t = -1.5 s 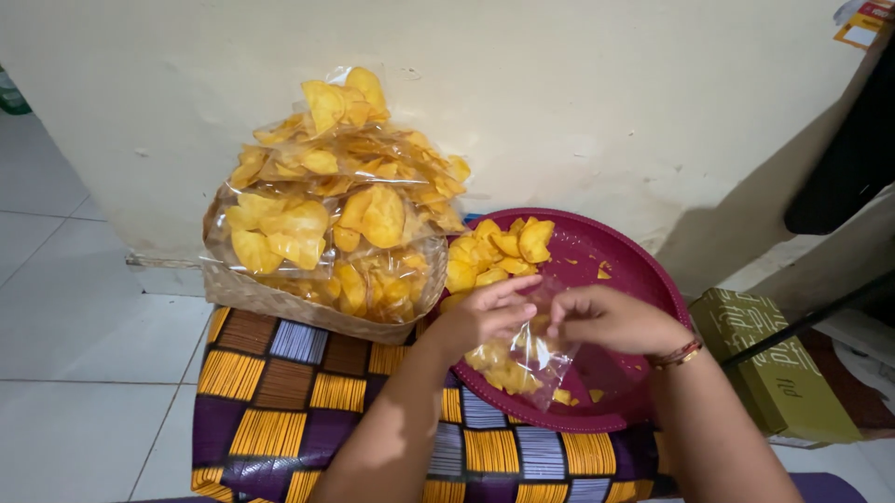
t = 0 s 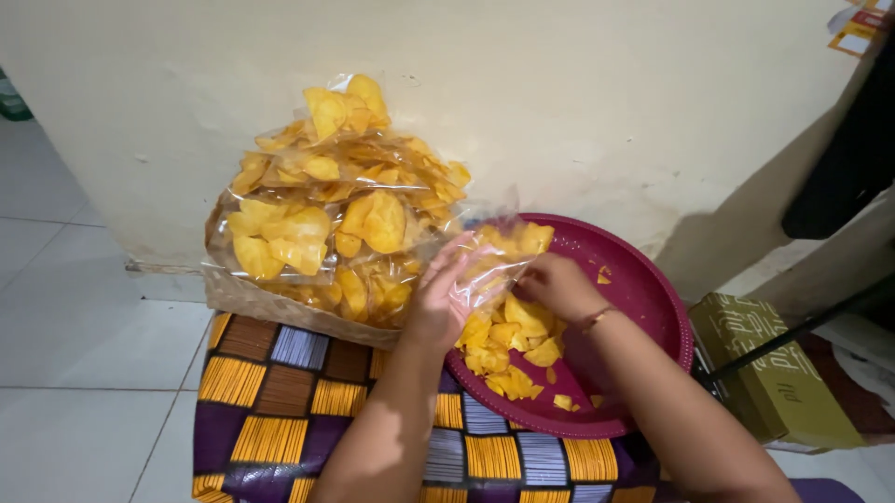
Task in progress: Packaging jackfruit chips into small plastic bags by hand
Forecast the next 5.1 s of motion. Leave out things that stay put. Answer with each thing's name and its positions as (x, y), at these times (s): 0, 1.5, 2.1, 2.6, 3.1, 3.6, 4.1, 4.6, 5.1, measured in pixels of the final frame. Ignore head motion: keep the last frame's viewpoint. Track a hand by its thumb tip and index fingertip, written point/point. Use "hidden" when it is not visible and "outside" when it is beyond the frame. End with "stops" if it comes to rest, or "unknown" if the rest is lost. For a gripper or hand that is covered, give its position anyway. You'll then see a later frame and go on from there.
small clear plastic bag: (487, 260) (488, 260) (491, 264) (509, 267) (503, 260) stops
small round yellow jackfruit chip: hidden (547, 334) (594, 232) (518, 271) (484, 294) stops
oblong yellow jackfruit chip: hidden hidden hidden hidden hidden hidden (556, 290) (562, 276) (581, 224)
left hand: (461, 258)/(466, 235) (460, 255)/(465, 232) (466, 260)/(472, 237) (485, 269)/(496, 245) (486, 267)/(495, 242) (471, 261)/(475, 236) stops
right hand: (517, 284)/(515, 279) (555, 344)/(542, 333) (606, 235)/(607, 230) (545, 272)/(534, 261) (583, 237)/(574, 231) (511, 301)/(510, 260) (555, 313)/(550, 297) (570, 288)/(569, 277) (613, 230)/(612, 215)

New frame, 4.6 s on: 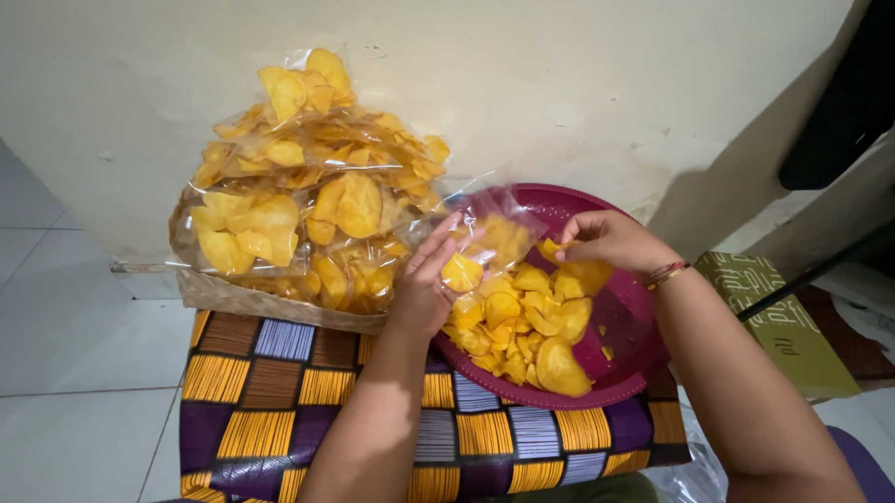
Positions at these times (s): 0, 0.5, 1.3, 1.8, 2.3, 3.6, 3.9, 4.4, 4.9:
small round yellow jackfruit chip: (460, 272) (462, 273) (474, 291) (460, 279) (461, 274) (468, 287) (462, 283) stops
oblong yellow jackfruit chip: (551, 250) (567, 195) (453, 241) (431, 236) (432, 233) (449, 241) (443, 237) (436, 234) (434, 235)
left hand: (448, 242)/(453, 213) (450, 243)/(452, 214) (479, 253)/(482, 230) (448, 244)/(454, 228) (447, 246)/(452, 231) (466, 250)/(466, 234) (450, 257)/(450, 248) (452, 250)/(452, 241) (452, 248)/(452, 239)
right hand: (559, 262)/(558, 251) (601, 199)/(599, 184) (498, 236)/(496, 218) (539, 264)/(529, 260) (524, 299)/(516, 296) (529, 253)/(514, 244) (553, 221)/(537, 209) (539, 298)/(532, 292) (572, 254)/(573, 253)

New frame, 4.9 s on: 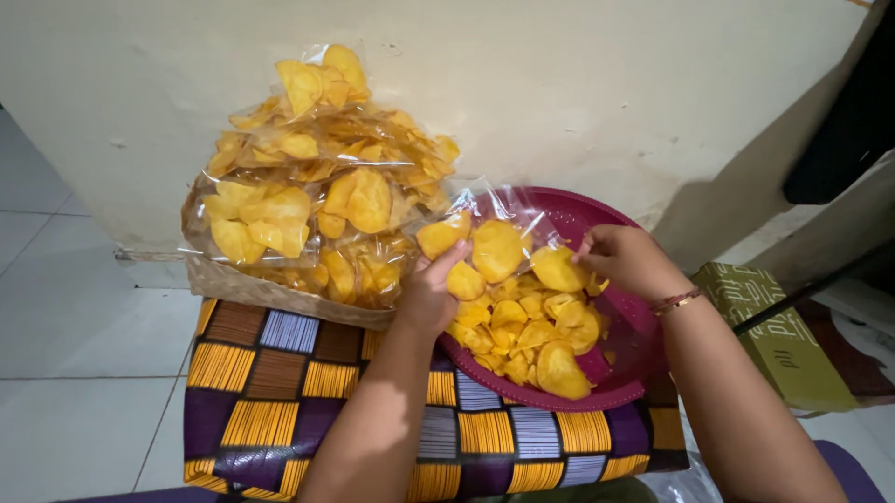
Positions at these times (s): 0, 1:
left hand: (459, 249)/(459, 240) (449, 296)/(462, 239)
right hand: (577, 259)/(578, 258) (502, 285)/(499, 280)

